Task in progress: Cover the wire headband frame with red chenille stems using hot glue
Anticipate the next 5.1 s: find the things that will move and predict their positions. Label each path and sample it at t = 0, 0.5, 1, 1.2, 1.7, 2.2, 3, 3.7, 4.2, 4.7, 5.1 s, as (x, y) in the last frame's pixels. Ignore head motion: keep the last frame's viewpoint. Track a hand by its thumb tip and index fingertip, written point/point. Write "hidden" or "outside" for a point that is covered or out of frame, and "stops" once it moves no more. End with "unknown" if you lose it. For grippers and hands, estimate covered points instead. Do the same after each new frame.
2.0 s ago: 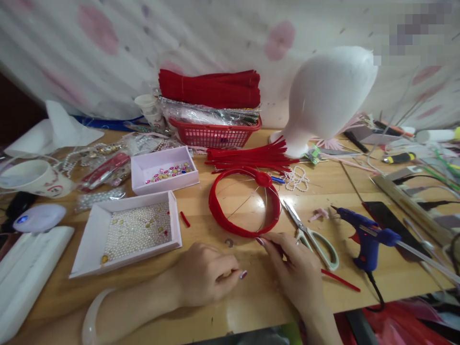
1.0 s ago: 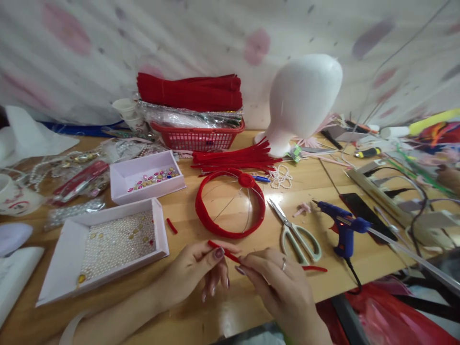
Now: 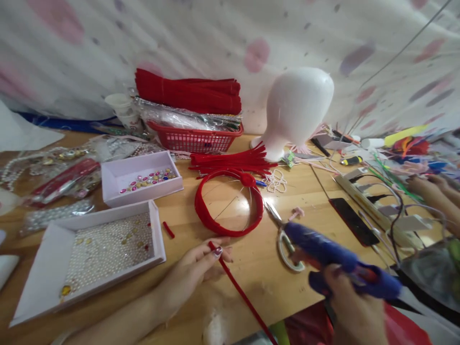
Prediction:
long red chenille stem: (244, 296) (241, 295) (239, 296) (240, 296) (240, 298) (241, 300) (242, 299) (242, 298) (243, 300) (244, 304) (244, 305)
blue hot glue gun: (338, 260) (261, 247) (258, 246) (258, 246) (264, 251) (265, 251) (262, 250) (260, 250) (261, 252) (264, 255) (266, 258)
left hand: (225, 249)/(227, 264) (222, 246)/(231, 251) (222, 247)/(228, 253) (223, 248)/(229, 253) (226, 247)/(228, 255) stops
right hand: (317, 249)/(305, 253) (249, 248)/(266, 265) (246, 247)/(263, 264) (247, 248)/(264, 264) (251, 250)/(268, 267) (252, 252)/(271, 269) (249, 252)/(266, 268) (247, 249)/(260, 264) (246, 252)/(267, 270) (248, 257)/(268, 272) (251, 258)/(267, 272)

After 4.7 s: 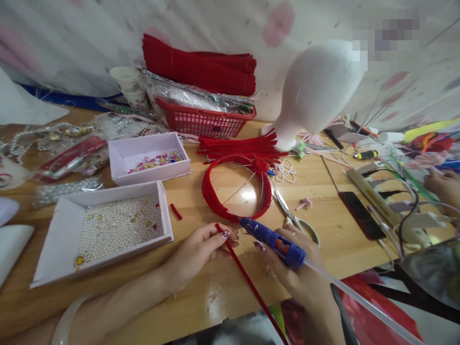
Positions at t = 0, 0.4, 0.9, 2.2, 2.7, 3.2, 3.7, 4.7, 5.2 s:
long red chenille stem: (252, 285) (252, 286) (253, 288) (262, 298) (281, 243) (286, 233) (283, 233) (285, 236) (286, 235)
blue hot glue gun: (274, 241) (276, 243) (278, 243) (344, 214) stops
left hand: (236, 233)/(233, 242) (236, 234)/(233, 240) (236, 233)/(233, 240) (248, 257)/(235, 253) (232, 229)/(222, 226) (224, 220)/(220, 230) (225, 222)/(221, 232) (232, 234)/(227, 243) (228, 252)/(240, 247)
right hand: (256, 242)/(275, 258) (259, 244)/(274, 258) (260, 244)/(277, 259) (355, 251)/(355, 278) (270, 241)/(263, 247) (269, 224)/(260, 222) (265, 225)/(257, 225) (266, 227)/(254, 226) (260, 226)/(253, 225)

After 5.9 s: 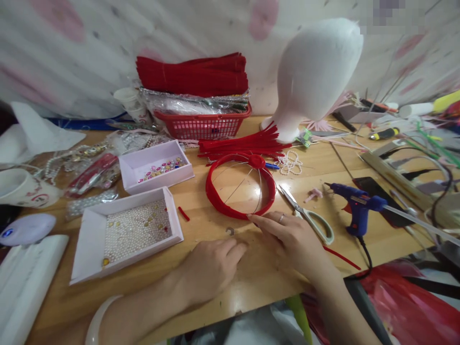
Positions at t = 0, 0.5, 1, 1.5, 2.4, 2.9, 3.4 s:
long red chenille stem: (298, 234) (299, 234) (301, 234) (299, 233) (296, 233) (292, 230) (285, 226)
right hand: (266, 225)/(248, 218) (260, 222)/(247, 216) (260, 222)/(245, 215) (258, 225)/(236, 210) (254, 224)/(235, 212) (266, 221)/(264, 213) (267, 217)/(255, 219)

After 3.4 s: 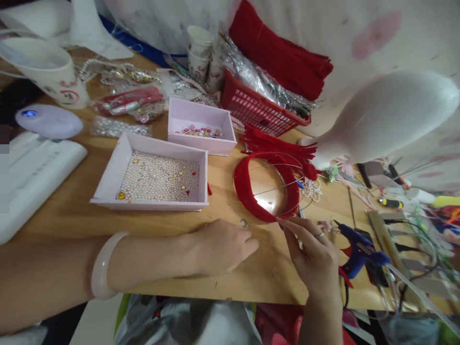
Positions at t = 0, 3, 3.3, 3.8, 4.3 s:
long red chenille stem: (308, 243) hidden (314, 273) (310, 278) (327, 274)
left hand: (240, 250)/(242, 252) (267, 234)/(269, 232) (246, 209)/(252, 198) (261, 198)/(262, 180) (232, 216)/(253, 211)

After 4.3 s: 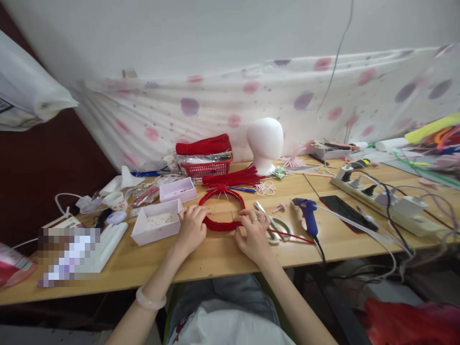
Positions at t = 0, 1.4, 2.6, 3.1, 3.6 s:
left hand: (199, 223)/(212, 216) (214, 225)/(214, 219) (213, 224)/(215, 219) (211, 223)/(214, 217) (204, 213)/(207, 213)

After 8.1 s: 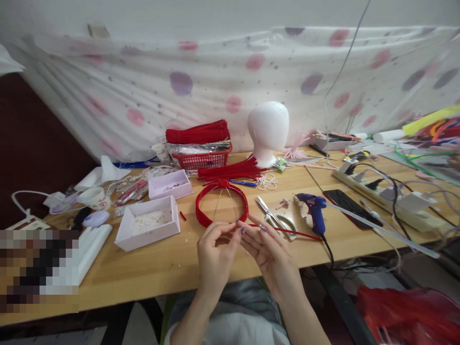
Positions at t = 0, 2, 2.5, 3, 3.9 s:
left hand: (240, 228)/(241, 228) outside (225, 202)/(223, 218) (209, 205)/(205, 211) (207, 216)/(206, 219)

